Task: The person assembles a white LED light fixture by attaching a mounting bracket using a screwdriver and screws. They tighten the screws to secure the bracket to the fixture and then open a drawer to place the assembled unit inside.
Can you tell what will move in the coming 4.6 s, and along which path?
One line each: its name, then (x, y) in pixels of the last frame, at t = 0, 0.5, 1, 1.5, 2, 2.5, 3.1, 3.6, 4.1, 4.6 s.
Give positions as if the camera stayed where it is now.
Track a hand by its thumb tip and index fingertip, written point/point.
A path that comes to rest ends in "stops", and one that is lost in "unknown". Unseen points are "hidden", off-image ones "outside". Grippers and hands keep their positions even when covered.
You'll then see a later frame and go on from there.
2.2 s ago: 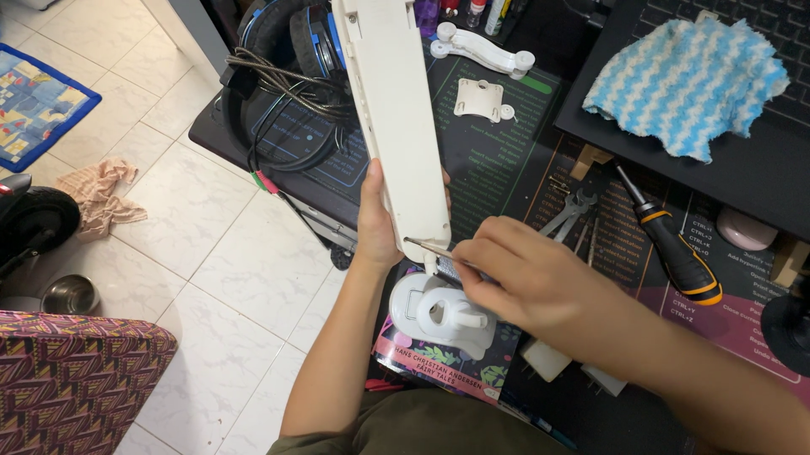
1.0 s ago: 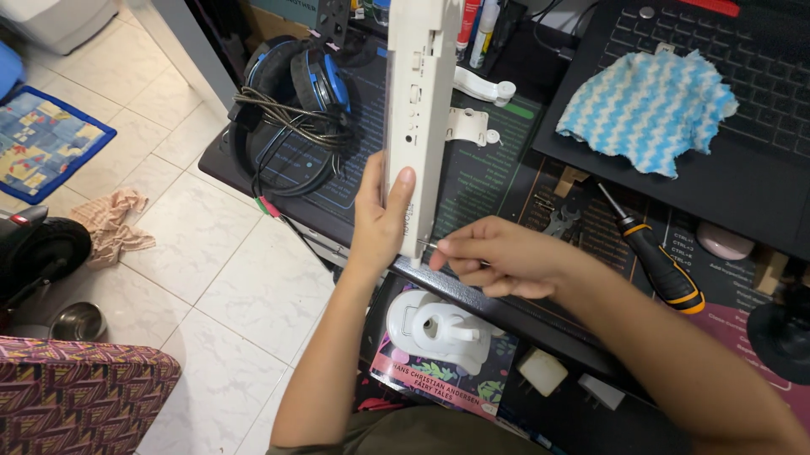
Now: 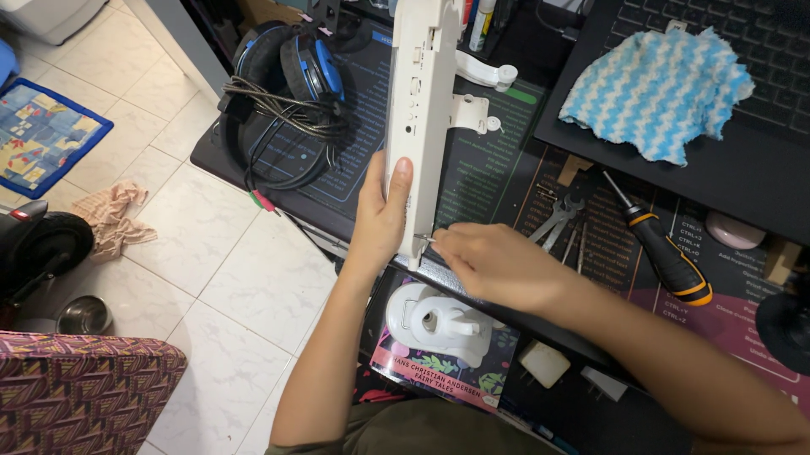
white LED light fixture: (419, 111) (413, 118) (416, 119) (408, 118) (377, 132) (358, 124) (363, 139) (397, 172) (411, 182) (403, 177)
small metal screwdriver with red cap: (434, 241) (436, 247) (433, 248) (428, 243) (451, 221) (469, 210) (476, 184) (479, 149) (481, 151) (483, 156)
left hand: (403, 161)/(412, 153) (401, 170)/(407, 156) (402, 170)/(410, 157) (396, 165)/(406, 165) (356, 167)/(385, 150) (345, 170)/(381, 151) (348, 167)/(377, 145) (396, 209)/(386, 164) (409, 218)/(402, 181) (401, 191)/(399, 168)
right hand: (441, 256)/(442, 255) (440, 245)/(443, 268) (434, 255)/(437, 269) (452, 263)/(438, 249) (456, 231)/(453, 227) (471, 219)/(481, 221) (475, 193)/(478, 185) (478, 165)/(472, 157) (484, 162)/(483, 151) (481, 166)/(483, 157)

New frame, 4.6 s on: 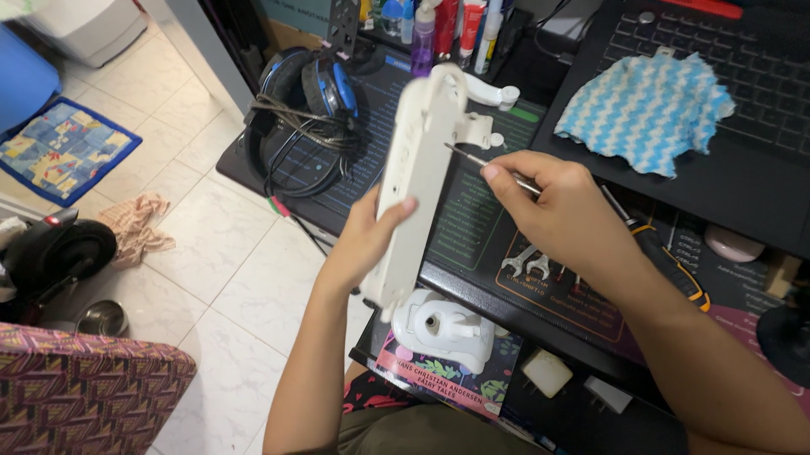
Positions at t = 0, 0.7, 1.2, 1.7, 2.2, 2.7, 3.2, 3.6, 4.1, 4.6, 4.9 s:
white LED light fixture: (415, 187) (413, 171) (411, 173) (418, 208) (430, 221) (425, 217) (394, 182) (434, 187) stops
small metal screwdriver with red cap: (491, 168) (472, 198) (472, 204) (485, 196) (514, 184) (509, 175) (568, 237) hidden hidden hidden hidden
left hand: (413, 200)/(412, 179) (392, 168)/(424, 177) (411, 182)/(411, 168) (432, 231)/(404, 192) (441, 247)/(411, 211) (442, 232)/(402, 211) (415, 157)/(368, 155) (324, 198)/(318, 184) (335, 234)/(337, 233) (379, 256)/(370, 249) (371, 260)/(364, 255)
right hand: (489, 177)/(491, 169) (470, 208)/(471, 204) (472, 213)/(472, 208) (484, 205)/(486, 200) (497, 194)/(497, 187) (498, 182)/(498, 179) (565, 253)/(580, 253) (545, 255)/(559, 256) (309, 271)/(312, 267) (301, 268)/(300, 257) (333, 267)/(338, 255)

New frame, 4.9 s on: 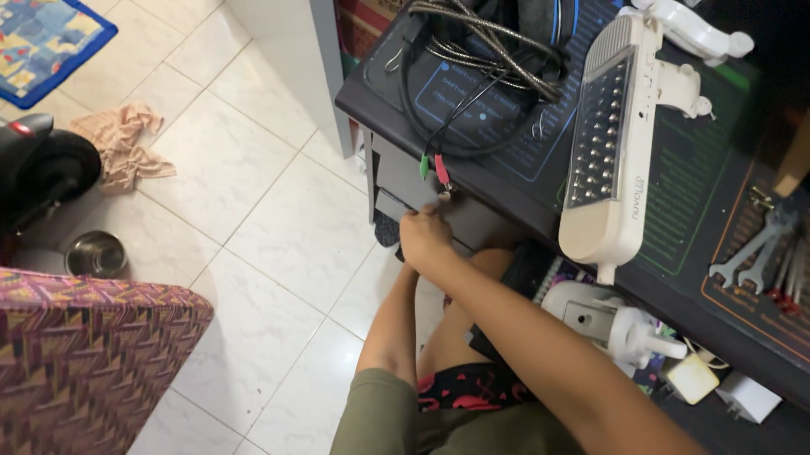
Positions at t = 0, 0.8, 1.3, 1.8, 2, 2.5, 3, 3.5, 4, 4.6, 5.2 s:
dark desk drawer: (392, 212) (398, 215) (403, 216) (423, 239) (415, 249) (391, 252) stops
pink zippered pouch: hidden hidden hidden (431, 245) (431, 245) (431, 245) (412, 242) (416, 239) (404, 238) (400, 229) (395, 230)
left hand: (441, 223)/(427, 215) (430, 224)/(420, 229) (432, 223)/(423, 237) (415, 247)/(411, 265) (402, 254)/(399, 269) (376, 268)/(376, 277) (400, 245)/(397, 223) (403, 232)/(401, 224) (390, 227)/(388, 224) (391, 219)/(382, 207) (423, 263)/(426, 259)
right hand: (413, 231)/(417, 216) (424, 223)/(427, 223) (427, 225)/(429, 225) (441, 212)/(447, 214) (437, 212)/(442, 211) (433, 229)/(425, 227) (444, 234)/(443, 230) (441, 237)/(443, 229) (409, 223)/(413, 222) (406, 201)/(414, 193) (423, 234)/(420, 228)

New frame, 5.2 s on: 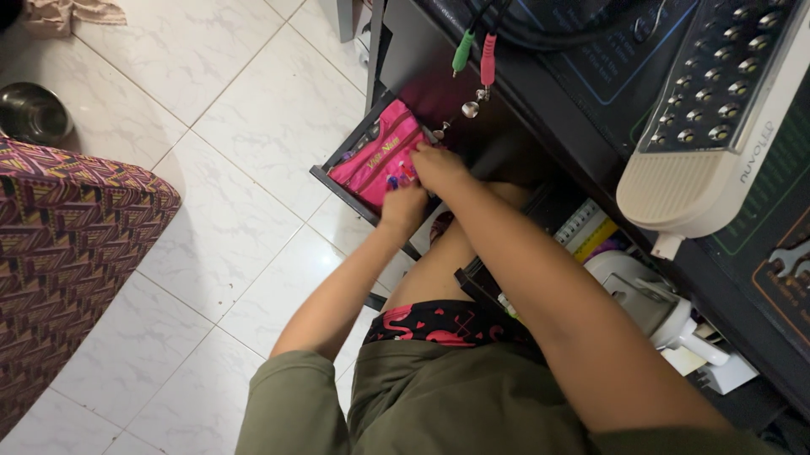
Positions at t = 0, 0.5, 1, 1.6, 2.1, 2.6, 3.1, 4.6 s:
left hand: (414, 201)/(418, 197) (414, 208)/(415, 213) (412, 222)/(412, 213) (413, 213)/(423, 206) (425, 206)/(427, 197) (445, 209)/(435, 209) (440, 225)/(410, 199) (407, 201)/(390, 201)
right hand: (418, 168)/(416, 160) (424, 170)/(414, 165) (421, 169)/(415, 165) (423, 169)/(418, 166) (421, 170)/(415, 166) (420, 174)/(413, 173) (420, 177)/(413, 177) (421, 190)/(401, 181)

